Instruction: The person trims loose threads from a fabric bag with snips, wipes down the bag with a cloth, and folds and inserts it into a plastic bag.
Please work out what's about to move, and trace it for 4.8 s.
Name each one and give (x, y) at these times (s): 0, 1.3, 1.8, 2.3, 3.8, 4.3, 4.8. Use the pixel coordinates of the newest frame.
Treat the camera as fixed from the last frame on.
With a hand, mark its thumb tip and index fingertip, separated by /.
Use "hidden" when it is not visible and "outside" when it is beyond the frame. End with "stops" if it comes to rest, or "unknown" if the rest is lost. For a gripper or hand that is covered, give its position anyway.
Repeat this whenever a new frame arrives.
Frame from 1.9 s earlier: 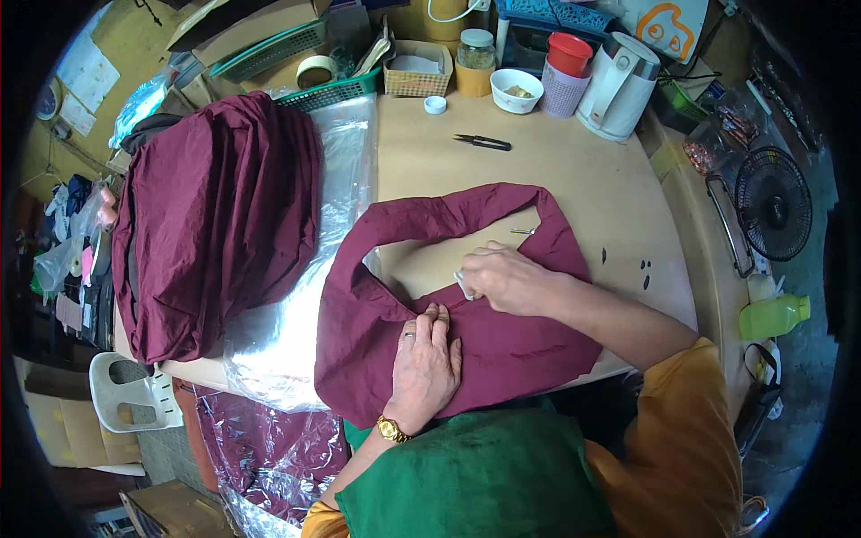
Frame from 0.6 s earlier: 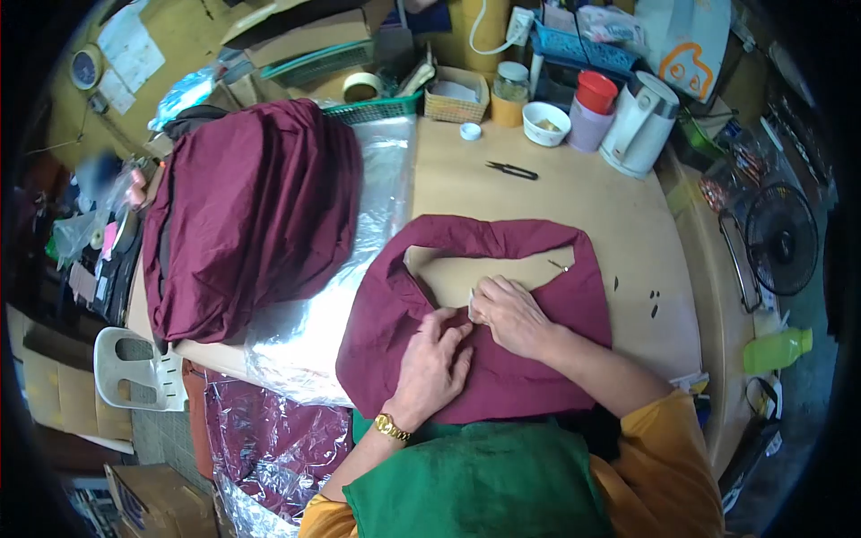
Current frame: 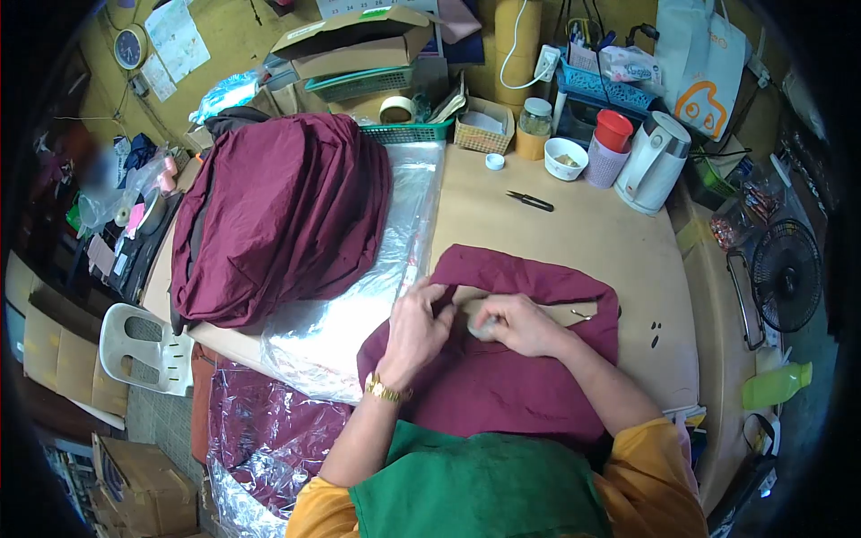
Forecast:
maroon fabric shoulder bag: (491, 379) (484, 382) (483, 381) (484, 380) (488, 389) (480, 388) (444, 376)
small white wiping cloth: (479, 327) (438, 316) (433, 301) (441, 303) (510, 243) (509, 300) (517, 297)
left hand: (445, 307)/(443, 288) (439, 332)/(422, 283) (439, 340)/(424, 287) (447, 330)/(422, 282) (483, 347)/(497, 306) (496, 332)/(487, 293) (513, 341)/(507, 314)
right hand: (486, 327)/(478, 323) (445, 315)/(448, 315) (438, 300)/(440, 301) (445, 300)/(450, 300) (507, 231)/(509, 235) (513, 295)/(516, 293) (522, 293)/(518, 289)

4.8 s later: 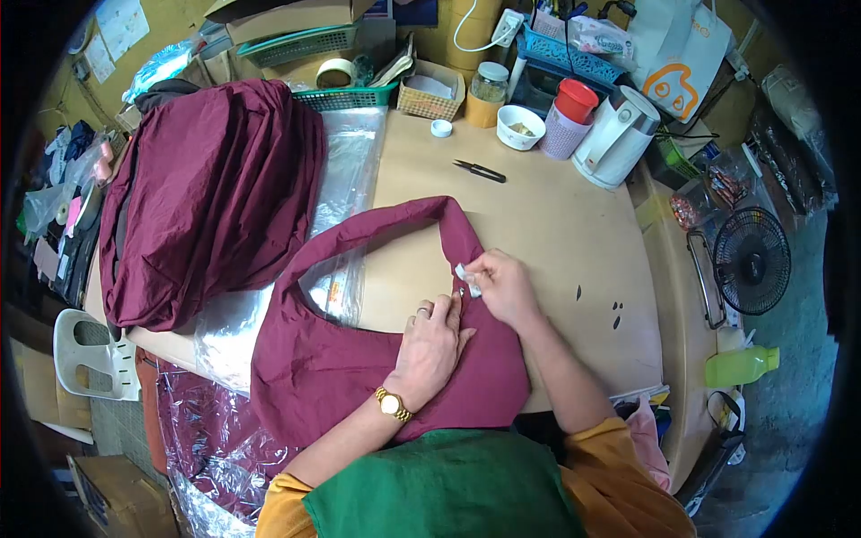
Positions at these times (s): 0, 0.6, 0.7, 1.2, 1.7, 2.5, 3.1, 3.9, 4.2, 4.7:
maroon fabric shoulder bag: (390, 370) (389, 367) (388, 368) (382, 370) (380, 374) (428, 383) (428, 388) (429, 386) (427, 383) (424, 375)
small white wiping cloth: (467, 278) (466, 294) (456, 280) (459, 291) (467, 293) (470, 270) (460, 272) (458, 283) (466, 291) (473, 161)
left hand: (465, 328)/(457, 298) (456, 323)/(453, 298) (456, 323)/(453, 298) (450, 327)/(453, 299) (450, 326)/(456, 302) (463, 305)/(451, 305) (458, 308)/(448, 307) (459, 305)/(445, 305) (463, 303)/(447, 308) (472, 303)/(451, 298)
right hand: (473, 273)/(469, 270) (469, 285)/(469, 286) (465, 276)/(464, 277) (457, 281)/(454, 282) (458, 285)/(455, 287) (468, 265)/(466, 263) (470, 278)/(469, 278) (464, 281)/(462, 283) (475, 282)/(477, 284) (497, 188)/(508, 172)

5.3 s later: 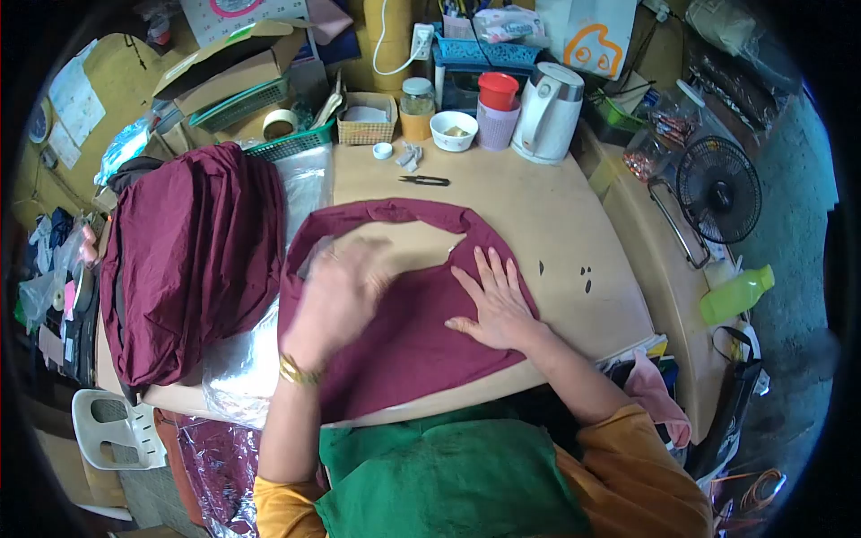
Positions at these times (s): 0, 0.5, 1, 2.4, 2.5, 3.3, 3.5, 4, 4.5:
left hand: (376, 271)/(368, 246) (324, 416)/(331, 389) (323, 394)/(323, 385) (485, 397)/(496, 358) (405, 387)/(409, 364) (335, 294)/(341, 277) (276, 259)/(301, 255) (280, 276)/(301, 266) (413, 329)/(368, 280)
right hand: (452, 320)/(461, 266) (526, 331)/(520, 315) (524, 306)/(544, 266) (532, 318)/(530, 317) (529, 325)/(527, 324) (433, 242)/(429, 237) (483, 195)/(443, 216) (498, 205)/(458, 200) (425, 343)/(418, 294)

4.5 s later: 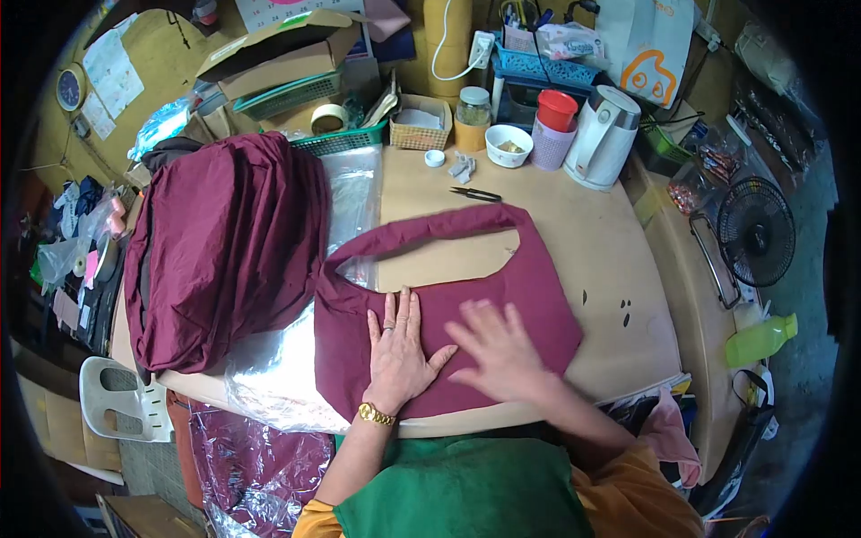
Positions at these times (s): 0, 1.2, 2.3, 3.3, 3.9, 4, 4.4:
maroon fabric shoulder bag: (447, 339) (445, 338) (446, 373) stops
small white wiping cloth: (463, 167) (463, 167) (463, 176) (430, 332) (425, 332) (437, 332) (451, 331)
left hand: (454, 348)/(414, 294) (352, 416)/(344, 416) (455, 382)/(429, 337) (461, 394)/(432, 340) stops
right hand: (465, 363)/(464, 314) (559, 383)/(563, 381) (471, 182)/(462, 177) (446, 335)/(439, 332) (438, 334)/(436, 332) (446, 335)/(445, 333) (464, 327)/(458, 328)

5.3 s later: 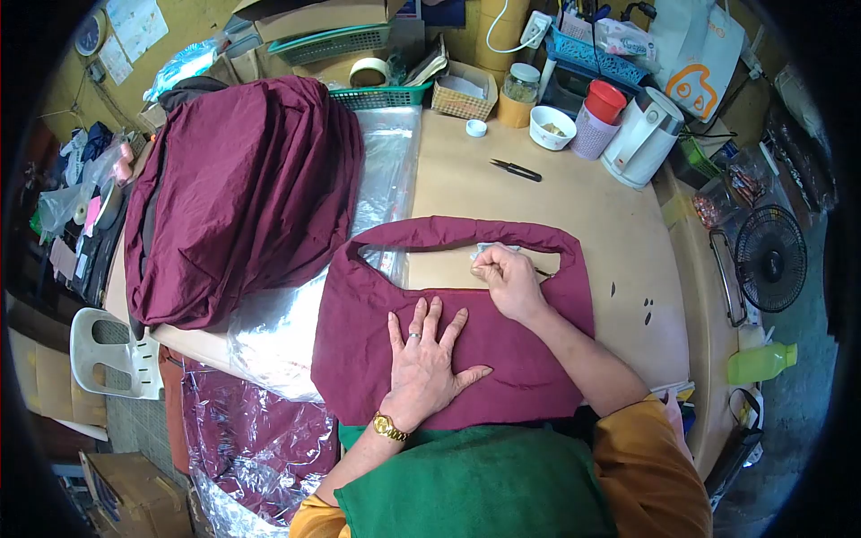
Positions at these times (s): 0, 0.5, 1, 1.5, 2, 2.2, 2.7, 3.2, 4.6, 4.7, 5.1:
maroon fabric shoulder bag: (467, 351) (465, 351) (466, 353) (473, 355) (474, 361) (486, 364) (483, 370) (485, 371) (482, 375) (483, 371) (491, 353)
small white wiping cloth: (492, 252) (492, 252) (488, 260) (460, 307) (495, 263) (499, 262) (482, 309) (459, 310) (404, 284) (389, 278) (489, 209)
right hand: (472, 273)/(475, 275) (466, 288)/(469, 290) (496, 267)/(493, 260) (475, 304)/(472, 305) (513, 273)/(507, 265) (515, 276)/(509, 267) (497, 309)/(487, 310) (481, 312)/(471, 313) (433, 292)/(421, 291) (410, 282)/(398, 280) (511, 222)/(502, 210)

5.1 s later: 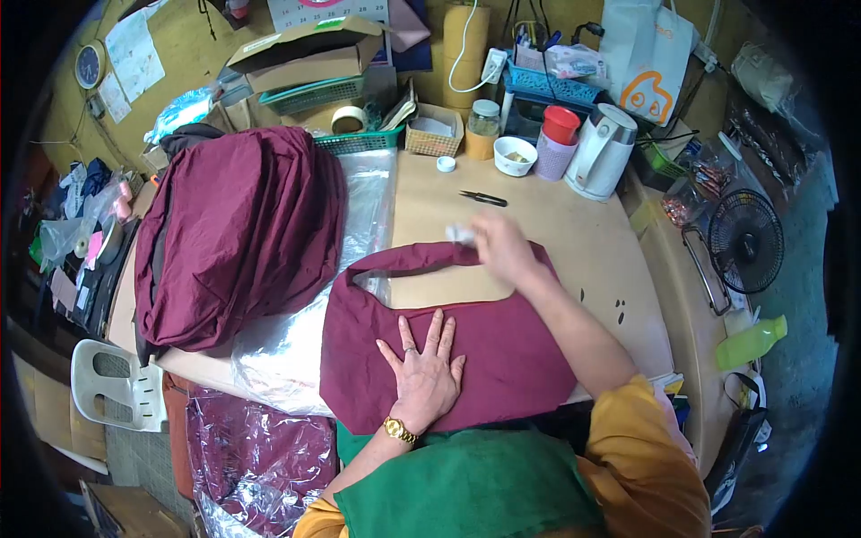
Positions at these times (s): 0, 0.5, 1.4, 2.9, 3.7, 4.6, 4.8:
maroon fabric shoulder bag: (468, 359) (455, 335) (484, 320) (484, 308) (447, 337) (435, 317) (435, 317)
small white wiping cloth: (460, 235) (464, 165) stops
clear plastic bag: (293, 334) (293, 334) (293, 334) (293, 334) (293, 334) (307, 357) (314, 359)
left hand: (462, 359)/(450, 320) (418, 337)/(394, 289) (504, 383)/(511, 358) (505, 366)/(524, 343) (402, 391)/(393, 346) (266, 398)/(271, 392) (286, 361)/(284, 335)
right hand: (476, 243)/(466, 233) (498, 323)/(499, 284) (566, 341)/(573, 340) (574, 340)/(571, 308) (502, 377)/(501, 335) (291, 354)/(296, 346) (279, 341)/(287, 338)

